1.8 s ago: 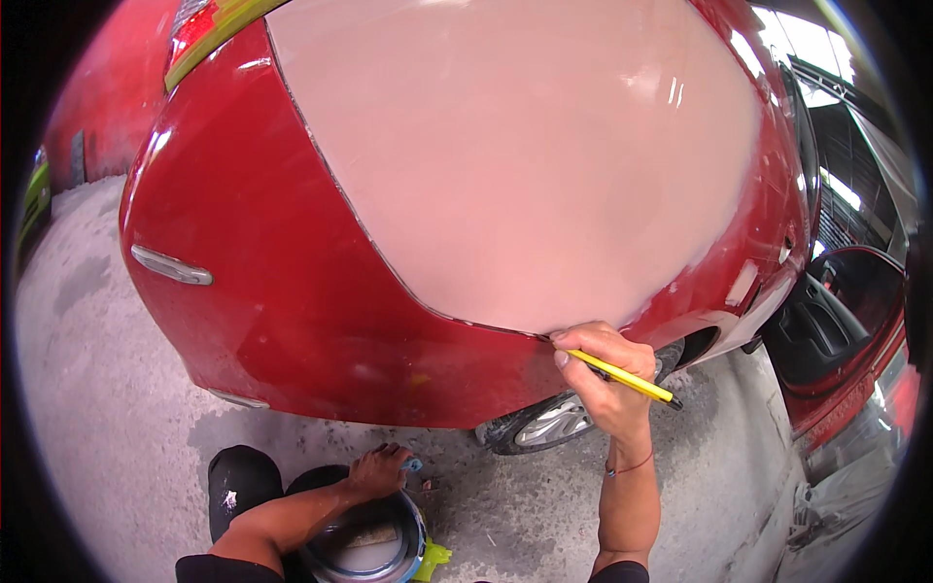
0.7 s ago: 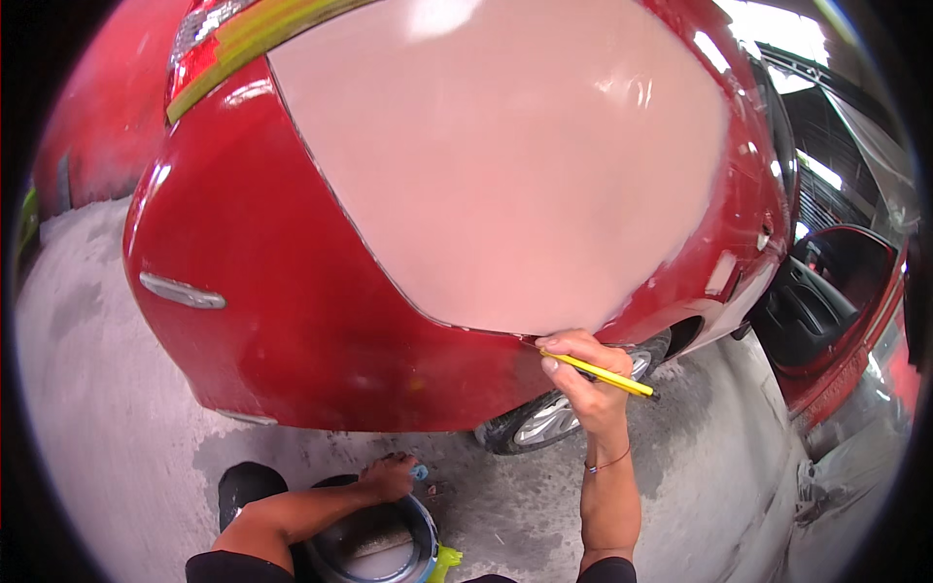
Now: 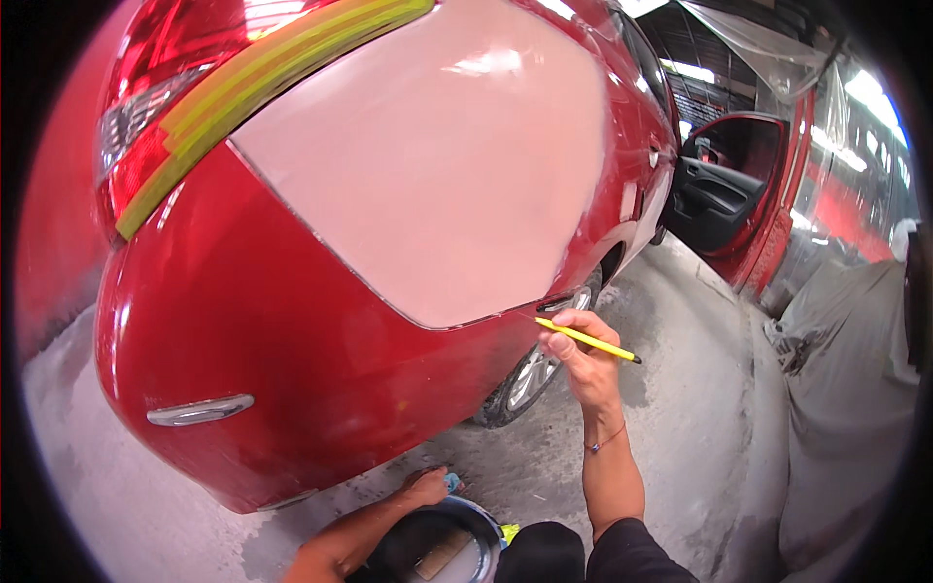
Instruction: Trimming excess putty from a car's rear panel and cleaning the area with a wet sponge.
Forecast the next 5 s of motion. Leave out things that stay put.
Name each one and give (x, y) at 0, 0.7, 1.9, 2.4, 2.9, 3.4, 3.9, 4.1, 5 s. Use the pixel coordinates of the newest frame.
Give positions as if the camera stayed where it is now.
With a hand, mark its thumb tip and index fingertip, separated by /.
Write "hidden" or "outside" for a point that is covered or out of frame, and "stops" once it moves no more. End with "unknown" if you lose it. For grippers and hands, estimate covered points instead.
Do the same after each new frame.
yellow utility knife: (586, 340) (554, 334) (552, 331) (561, 317) (571, 326) (541, 422) (514, 458) (488, 475) (526, 307)
blue sponge: (452, 481) (446, 483) (446, 483) (447, 483) (448, 482) (460, 458) (449, 457) (458, 465) (454, 450)
left hand: (448, 485)/(443, 477) (447, 483)/(440, 474) (446, 484)/(440, 475) (446, 482)/(441, 474) (446, 482)/(442, 473) (464, 438)/(466, 430) (460, 440)/(456, 440) (471, 459)/(466, 455) (470, 453)/(457, 445)
right hand: (551, 335)/(550, 325) (521, 328)/(513, 318) (519, 319)/(509, 312) (533, 309)/(523, 306) (565, 314)/(540, 310) (562, 397)/(524, 410) (555, 454)/(531, 421) (494, 472)/(484, 467) (555, 324)/(523, 295)

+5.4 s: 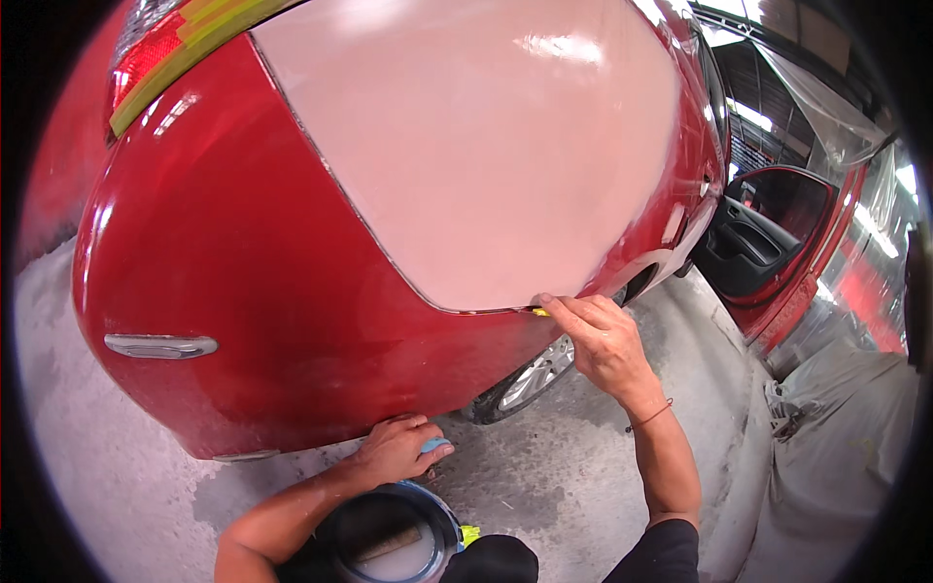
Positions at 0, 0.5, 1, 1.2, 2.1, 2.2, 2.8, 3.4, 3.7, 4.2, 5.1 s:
yellow utility knife: (544, 312) (539, 307) (572, 308) (583, 343) (530, 481) (518, 494) (519, 515) (533, 497) (537, 487) (502, 445) (488, 318)
blue sponge: (434, 445) (433, 446) (431, 447) (430, 446) (406, 529) (394, 533) (405, 443) (573, 296) (455, 310) (374, 481) (372, 492)
left hand: (449, 452)/(437, 440) (448, 452)/(435, 441) (447, 453)/(436, 439) (447, 453)/(436, 438) (393, 536)/(405, 521) (375, 548)/(383, 538) (400, 469)/(409, 440) (554, 317)/(580, 299) (428, 344)/(461, 310) (364, 487)/(376, 469) (360, 501)/(368, 486)
right hand: (575, 328)/(543, 293) (577, 326)/(544, 291) (589, 324)/(583, 292) (545, 328)/(562, 310) (514, 483)/(516, 468) (501, 496)/(502, 484) (502, 513)/(497, 509) (520, 499)/(517, 491) (532, 496)/(529, 483) (504, 454)/(498, 432) (509, 351)/(492, 307)

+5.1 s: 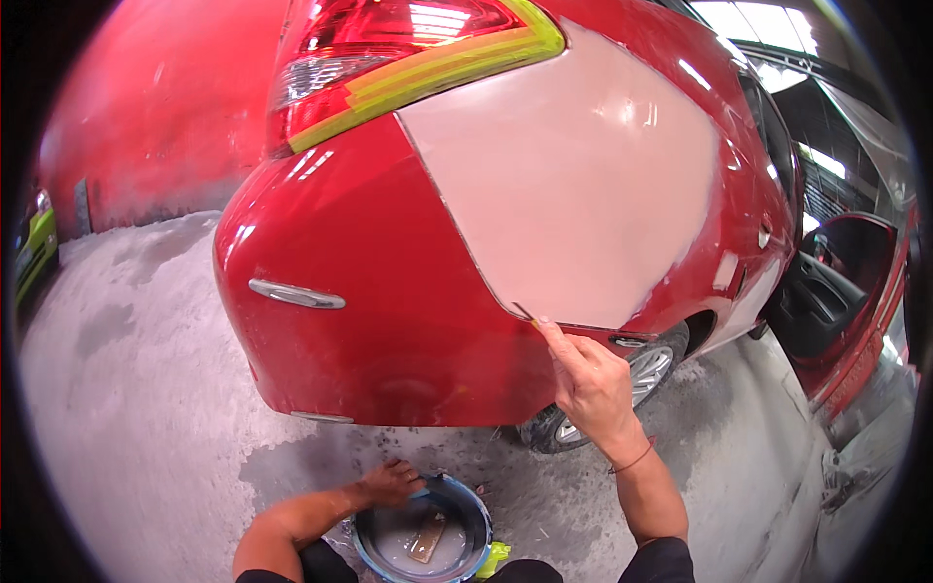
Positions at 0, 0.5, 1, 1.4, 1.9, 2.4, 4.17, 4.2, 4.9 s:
yellow utility knife: (542, 325) (547, 339) (546, 345) (586, 341) (553, 327) (562, 335) (579, 343) (582, 342) (549, 341)
right hand: (558, 356)/(544, 314) (551, 362)/(526, 316) (550, 370)/(529, 329) (590, 366)/(565, 328) (559, 349)/(530, 311) (571, 359)/(545, 322) (589, 368)/(564, 330) (592, 369)/(565, 330) (554, 367)/(526, 319)

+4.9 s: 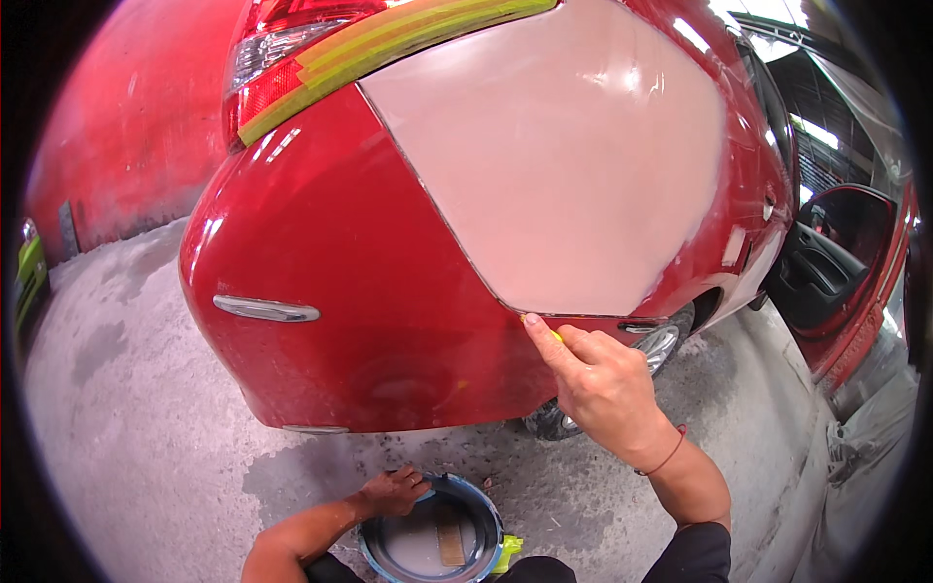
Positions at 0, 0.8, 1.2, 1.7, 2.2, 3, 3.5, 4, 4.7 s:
yellow utility knife: (557, 337) (575, 332) (545, 328) (535, 328) (550, 342) (510, 274) (510, 303) (516, 310) (529, 331)
right hand: (564, 365)/(530, 314) (584, 363)/(550, 316) (550, 356)/(526, 304) (541, 362)/(515, 308) (556, 377)/(534, 326) (527, 312)/(497, 257) (522, 331)/(490, 275) (525, 339)/(496, 288) (536, 360)/(510, 308)

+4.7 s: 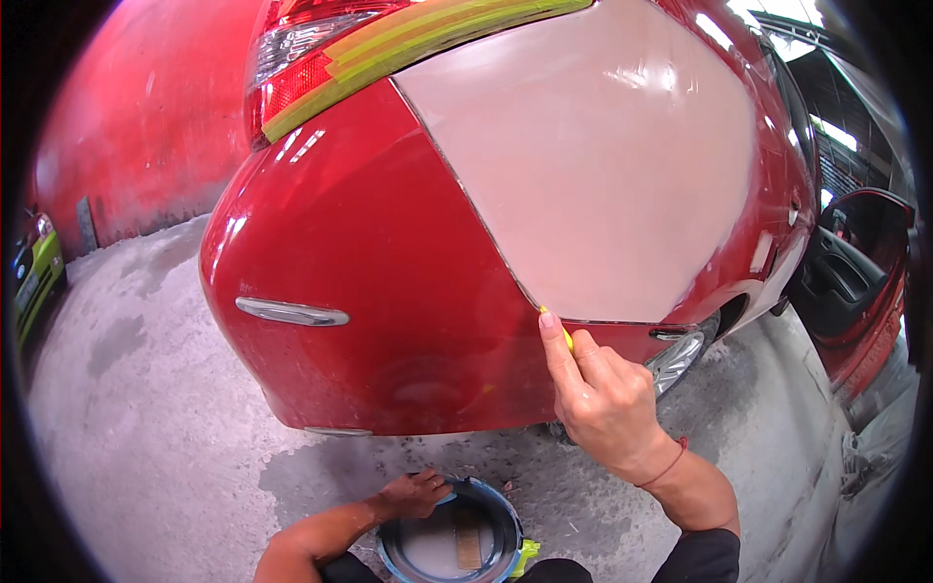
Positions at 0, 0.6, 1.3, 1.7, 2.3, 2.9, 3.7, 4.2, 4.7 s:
yellow utility knife: (566, 337) (583, 314) (537, 277) (541, 289) (551, 302) (581, 337) (544, 296) (567, 328) (543, 307)
right hand: (572, 366)/(548, 313) (575, 335)/(583, 290) (541, 300)/(537, 246) (547, 316)/(542, 259) (559, 332)/(550, 273) (583, 359)/(582, 305) (556, 323)/(548, 276) (576, 356)/(573, 303) (545, 325)/(548, 286)

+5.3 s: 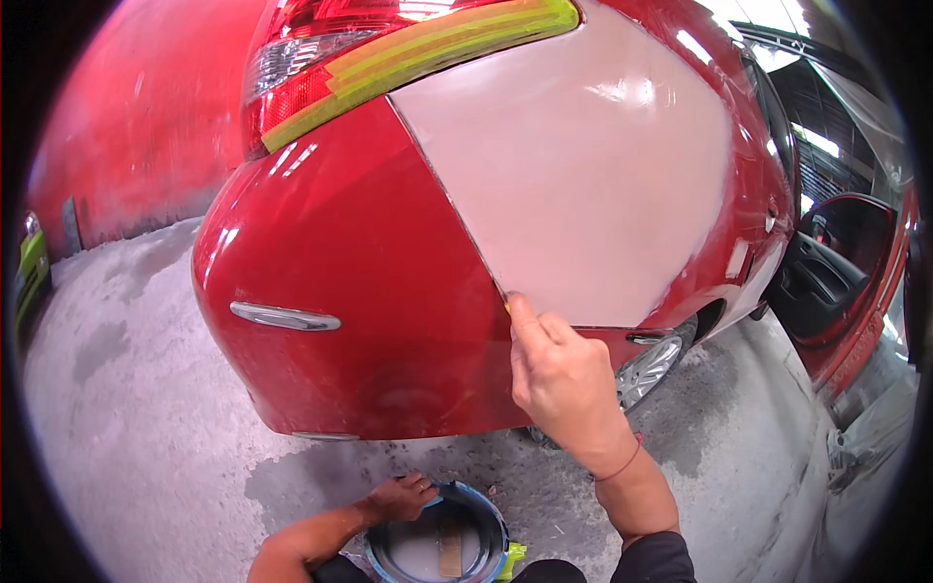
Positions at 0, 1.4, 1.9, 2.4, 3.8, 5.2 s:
yellow utility knife: (509, 308) (512, 309) (519, 317) (541, 319) (557, 330) (556, 345)
right hand: (520, 344)/(514, 295) (523, 341)/(515, 292) (540, 361)/(523, 315) (559, 350)/(543, 307) (575, 359)/(552, 320) (565, 367)/(565, 338)

